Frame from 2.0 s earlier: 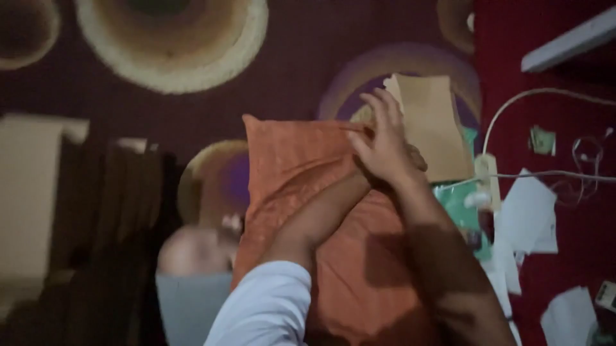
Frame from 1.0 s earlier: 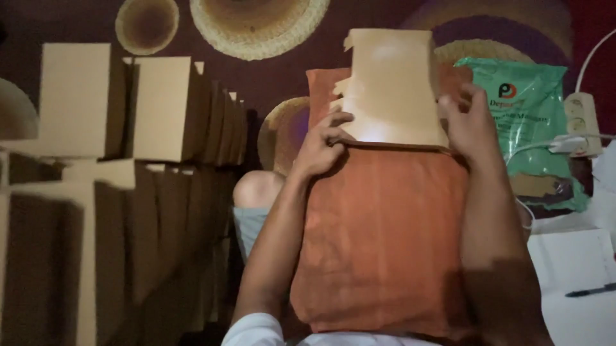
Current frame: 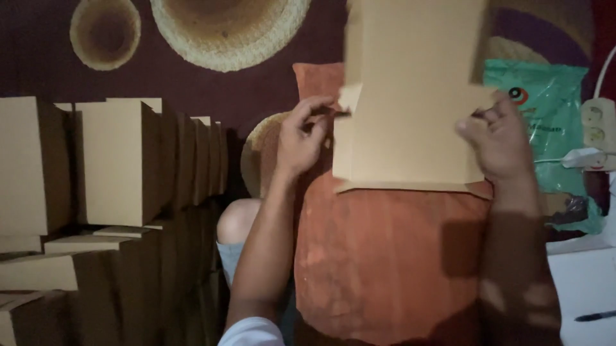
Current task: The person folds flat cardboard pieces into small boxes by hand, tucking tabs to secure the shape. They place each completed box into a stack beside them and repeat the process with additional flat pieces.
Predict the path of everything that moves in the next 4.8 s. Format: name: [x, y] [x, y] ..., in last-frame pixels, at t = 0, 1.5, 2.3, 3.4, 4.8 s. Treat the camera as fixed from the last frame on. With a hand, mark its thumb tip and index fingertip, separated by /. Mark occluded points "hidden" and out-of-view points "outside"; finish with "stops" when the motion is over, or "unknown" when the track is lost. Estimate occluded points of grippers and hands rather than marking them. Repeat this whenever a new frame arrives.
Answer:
brown cardboard box blank: [414, 96] [413, 108] [402, 109] [384, 132] [395, 168]
left hand: [324, 116]/[329, 103] [346, 125]/[340, 131] [321, 153]/[339, 143] [350, 149]/[330, 115] [367, 138]/[353, 108]
right hand: [464, 123]/[494, 85] [457, 131]/[474, 143] [462, 152]/[466, 129] [426, 158]/[424, 134] [440, 138]/[458, 121]

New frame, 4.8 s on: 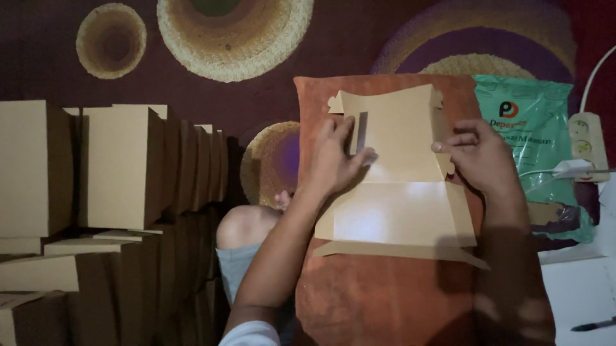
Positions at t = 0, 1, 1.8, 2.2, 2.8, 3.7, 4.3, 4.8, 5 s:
brown cardboard box blank: [393, 175] [390, 175] [381, 209] [377, 214] stops
left hand: [366, 145]/[352, 116] [366, 145]/[359, 138] [337, 121]/[329, 110] [338, 139]/[312, 127] [309, 143]/[310, 123] [334, 140]/[334, 141] [328, 143]/[331, 143] stops
right hand: [436, 146]/[453, 131] [416, 154]/[410, 147] [413, 183]/[418, 147] [415, 167]/[418, 170] [411, 171]/[427, 133] [408, 172]/[421, 133] [406, 168]/[419, 119] [409, 175]/[405, 128] [412, 172]/[407, 127]

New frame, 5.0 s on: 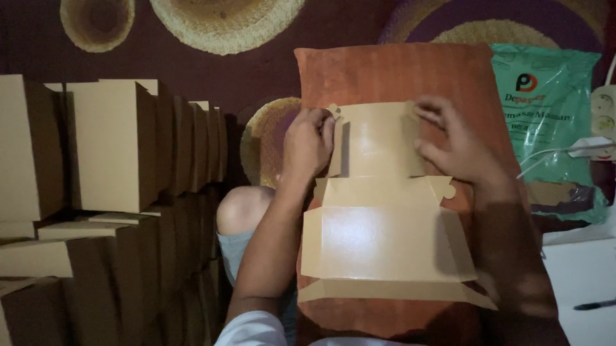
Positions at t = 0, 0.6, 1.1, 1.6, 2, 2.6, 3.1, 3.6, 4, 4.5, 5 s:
brown cardboard box blank: [383, 199] [393, 183] [374, 127] [379, 129] [378, 115] [392, 106] [391, 106] [391, 105] [392, 106] [395, 109] [373, 110]
left hand: [333, 119]/[331, 118] [350, 126]/[348, 104] [327, 103]/[307, 83] [336, 124]/[309, 135] [340, 140]/[309, 107] [333, 136]/[323, 109] [358, 152]/[348, 150] [339, 138]/[329, 122] [358, 156]/[352, 156] [348, 143]/[333, 136] [290, 122]/[299, 103]
right hand: [421, 154]/[417, 104] [441, 147]/[447, 108] [456, 117]/[449, 107] [431, 169]/[445, 127] [443, 139]/[452, 113] [441, 124]/[447, 120] [450, 131]/[441, 120] [461, 117]/[463, 117] [432, 146]/[437, 133] [440, 122]/[449, 118] [476, 121]/[479, 86]

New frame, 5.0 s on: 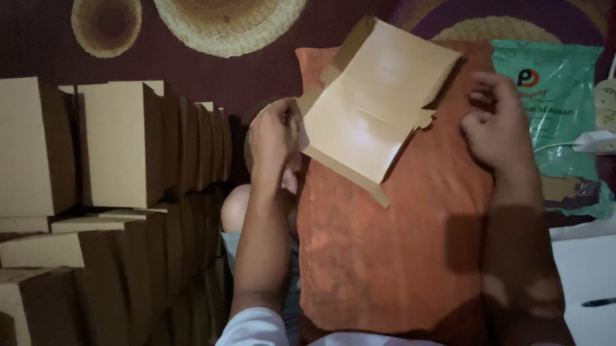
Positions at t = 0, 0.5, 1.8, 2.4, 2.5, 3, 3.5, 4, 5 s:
brown cardboard box blank: [373, 106] [371, 108] [347, 72] [317, 70] [322, 70] [333, 73] [325, 73] [324, 73] [401, 75]
left hand: [292, 119]/[300, 101] [378, 217]/[373, 177] [376, 142]/[378, 130] [376, 135]/[376, 125] [375, 135]/[377, 125] [377, 136]/[378, 125] [380, 139]/[381, 128] [378, 138]/[381, 129] [327, 104]/[304, 89]
right hand: [475, 114]/[477, 79] [441, 139]/[417, 115] [396, 127]/[396, 116] [393, 129]/[399, 121] [389, 130]/[395, 120] [387, 133]/[393, 118] [385, 136]/[388, 122] [384, 143]/[386, 135] [443, 121]/[457, 108]

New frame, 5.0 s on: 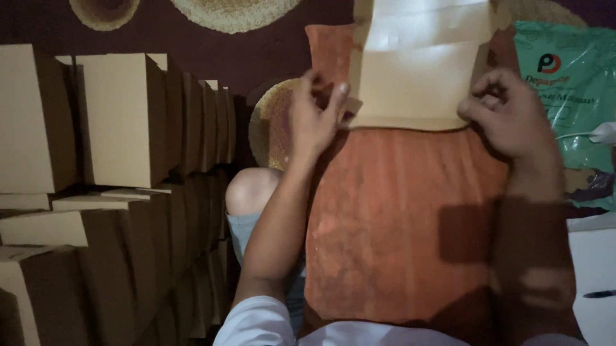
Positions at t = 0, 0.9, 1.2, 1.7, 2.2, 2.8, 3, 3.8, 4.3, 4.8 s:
brown cardboard box blank: [422, 53] [421, 46] [448, 43] [463, 49] [485, 52] [472, 51] [475, 49] [407, 46] [384, 57] [359, 75]
left hand: [341, 82]/[317, 65] [375, 99]/[376, 84] [391, 107]/[389, 97] [392, 110]/[394, 102] [390, 107]/[391, 106] [390, 110]/[394, 103] [392, 110]/[396, 105] [355, 94]/[346, 95] [360, 84]/[354, 70] [380, 119]/[385, 86]
right hand: [462, 104]/[478, 91] [397, 129]/[402, 122] [408, 112]/[413, 112] [410, 112]/[406, 107] [406, 107]/[411, 102] [407, 114]/[408, 102] [406, 116]/[407, 104] [477, 76]/[507, 53] [409, 116]/[437, 64] [428, 101]/[446, 62]

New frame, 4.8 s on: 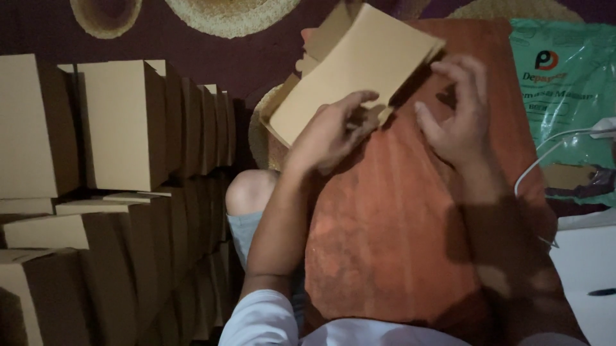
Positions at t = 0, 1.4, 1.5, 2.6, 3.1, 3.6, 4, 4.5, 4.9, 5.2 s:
brown cardboard box blank: [351, 77] [432, 87] [433, 87] [463, 84] [462, 72] [453, 69] [450, 70] [438, 62] [418, 69] [405, 62]
left hand: [373, 120]/[377, 87] [395, 116]/[395, 101] [400, 121]/[397, 102] [415, 151]/[423, 131] [408, 130]/[394, 134] [403, 123]/[381, 135] [408, 127]/[402, 129] [407, 125]/[380, 100] [378, 88]/[355, 70] [357, 91]/[354, 79]
right hand: [421, 101]/[437, 62] [423, 111]/[416, 104] [422, 110]/[414, 104] [434, 97]/[440, 82] [430, 100]/[441, 81] [418, 105]/[426, 95] [415, 104]/[427, 102] [407, 107]/[405, 103] [395, 149]/[392, 105] [400, 132]/[395, 123]

